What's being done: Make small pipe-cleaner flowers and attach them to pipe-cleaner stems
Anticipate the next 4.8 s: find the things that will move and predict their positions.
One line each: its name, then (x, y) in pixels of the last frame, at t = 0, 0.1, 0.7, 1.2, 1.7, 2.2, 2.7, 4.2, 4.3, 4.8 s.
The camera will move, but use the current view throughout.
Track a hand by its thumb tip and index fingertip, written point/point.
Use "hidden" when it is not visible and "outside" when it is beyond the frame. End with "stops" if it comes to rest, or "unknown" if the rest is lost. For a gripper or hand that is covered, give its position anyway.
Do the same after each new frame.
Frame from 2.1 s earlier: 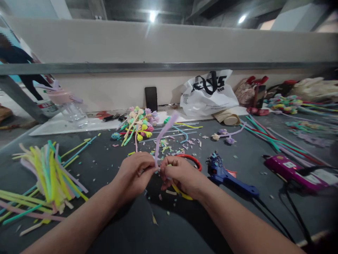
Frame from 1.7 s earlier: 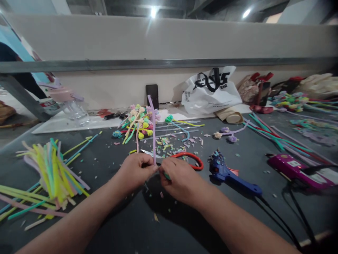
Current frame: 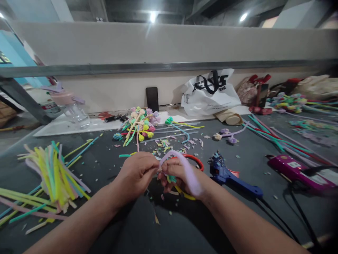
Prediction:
lilac and teal pipe-cleaner flower with stems: (161, 168) (160, 168) (155, 166) (167, 149) (188, 139) (199, 138) (195, 144) (172, 162) (172, 162) (168, 157)
left hand: (157, 167)/(159, 177) (157, 167)/(158, 175) (155, 167)/(151, 174) (163, 151)/(160, 160) (190, 150)/(189, 149) (170, 181)/(178, 178) (140, 124)/(135, 133) (168, 164)/(167, 170) (169, 165)/(167, 170) (168, 160)/(166, 167)
right hand: (161, 170)/(163, 176) (162, 173)/(163, 177) (163, 173)/(160, 175) (170, 155)/(169, 152) (185, 145)/(188, 151) (195, 142)/(189, 148) (189, 152)/(185, 157) (171, 166)/(172, 173) (170, 167)/(171, 174) (170, 162)/(173, 169)

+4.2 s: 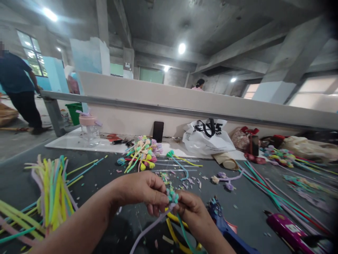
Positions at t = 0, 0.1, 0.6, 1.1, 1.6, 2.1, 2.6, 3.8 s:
lilac and teal pipe-cleaner flower with stems: (172, 200) (172, 201) (169, 194) (170, 193) (169, 191) (168, 192) (168, 194) (171, 206)
left hand: (170, 203)/(167, 208) (170, 204)/(167, 209) (170, 198)/(167, 205) (170, 197)/(170, 204) (170, 197)/(170, 203) (162, 190)/(162, 191) (162, 191)/(164, 194) (170, 194)/(164, 199)
right hand: (171, 205)/(170, 213) (170, 206)/(169, 213) (169, 200)/(171, 209) (170, 200)/(170, 207) (171, 197)/(171, 205) (171, 197)/(171, 204) (174, 200)/(169, 205) (168, 208)/(168, 215)

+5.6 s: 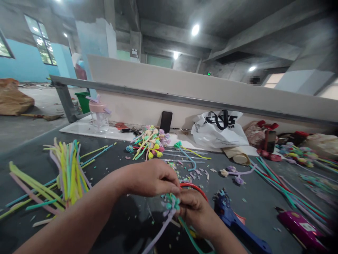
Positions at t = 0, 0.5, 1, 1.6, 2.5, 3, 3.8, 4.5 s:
lilac and teal pipe-cleaner flower with stems: (172, 205) (181, 176) (182, 175) (183, 174) (192, 183) (168, 154) (161, 147) (176, 170)
green pipe-cleaner flower with blue stem: (178, 145) (178, 145) (178, 145) (178, 145) (178, 145) (178, 145) (177, 136) (179, 161)
left hand: (176, 190)/(179, 196) (176, 179)/(172, 184) (185, 180)/(177, 183) (184, 180)/(178, 185) (194, 198)/(187, 195) (170, 161)/(165, 167) (164, 157)/(159, 161) (178, 166)/(173, 169)
right hand: (171, 210)/(173, 220) (180, 179)/(183, 185) (181, 178)/(181, 182) (184, 178)/(185, 181) (193, 186)/(189, 187) (181, 164)/(179, 159) (178, 142)/(179, 143) (177, 170)/(181, 171)

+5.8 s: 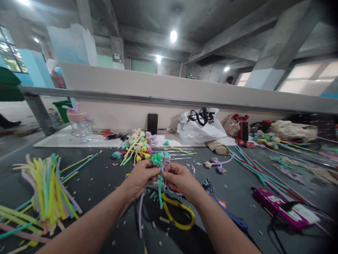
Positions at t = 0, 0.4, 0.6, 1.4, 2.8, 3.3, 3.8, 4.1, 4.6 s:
lilac and teal pipe-cleaner flower with stems: (164, 160) (165, 160) (165, 160) (168, 163) (167, 166) (180, 158) (170, 162) stops
green pipe-cleaner flower with blue stem: (157, 160) (156, 162) (157, 161) (159, 162) (145, 152) (92, 109) (163, 160) stops
left hand: (163, 169)/(160, 171) (163, 170)/(158, 173) (163, 169)/(161, 172) (165, 171)/(165, 174) (138, 160)/(138, 165) (101, 127)/(102, 126) (166, 173)/(169, 170) (165, 177)/(171, 170) (163, 175)/(166, 176)
right hand: (162, 173)/(166, 176) (162, 173)/(165, 175) (161, 174)/(165, 174) (165, 170)/(167, 169) (164, 172)/(168, 175) (176, 164)/(179, 166) (166, 166)/(167, 168) stops

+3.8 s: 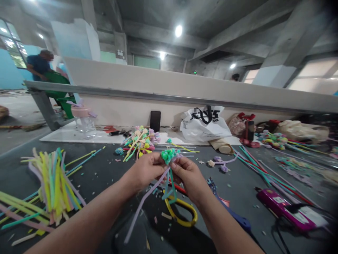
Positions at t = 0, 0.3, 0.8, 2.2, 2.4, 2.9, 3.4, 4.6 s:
left hand: (170, 170)/(173, 167) (168, 174)/(175, 167) (167, 172)/(169, 173) (161, 166)/(162, 173) (163, 168)/(163, 175) (162, 164)/(162, 171) (165, 168)/(165, 171) (169, 166)/(164, 167)

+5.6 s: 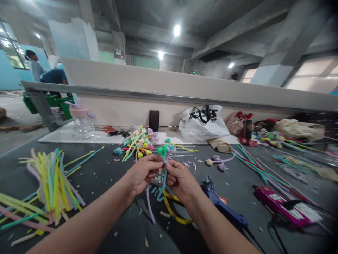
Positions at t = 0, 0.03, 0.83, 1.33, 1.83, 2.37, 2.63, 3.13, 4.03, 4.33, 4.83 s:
lilac and teal pipe-cleaner flower with stems: (169, 154) (169, 154) (173, 153) (176, 151) (170, 152) (172, 152) (176, 148) (172, 150) (173, 159) (178, 155) (174, 160)
green pipe-cleaner flower with blue stem: (163, 152) (163, 152) (167, 153) (176, 160) (175, 158) (177, 159) (180, 155) (177, 155) (172, 152) (177, 150) (170, 155)
left hand: (165, 164)/(161, 163) (165, 164)/(161, 163) (165, 162)/(166, 164) (164, 167)/(168, 168) (162, 164)/(164, 167) (167, 163)/(164, 168) (167, 163)/(168, 159) (171, 163)/(167, 170) (170, 164)/(166, 170) (167, 171)/(174, 164) (163, 161)/(164, 164)
right hand: (166, 165)/(169, 168) (166, 165)/(169, 168) (165, 162)/(167, 167) (168, 163)/(167, 164) (167, 163)/(168, 167) (169, 163)/(170, 166) (173, 158)/(172, 162) (170, 161)/(169, 160) (169, 163)/(171, 166) (173, 159)/(174, 163) (166, 165)/(167, 167)

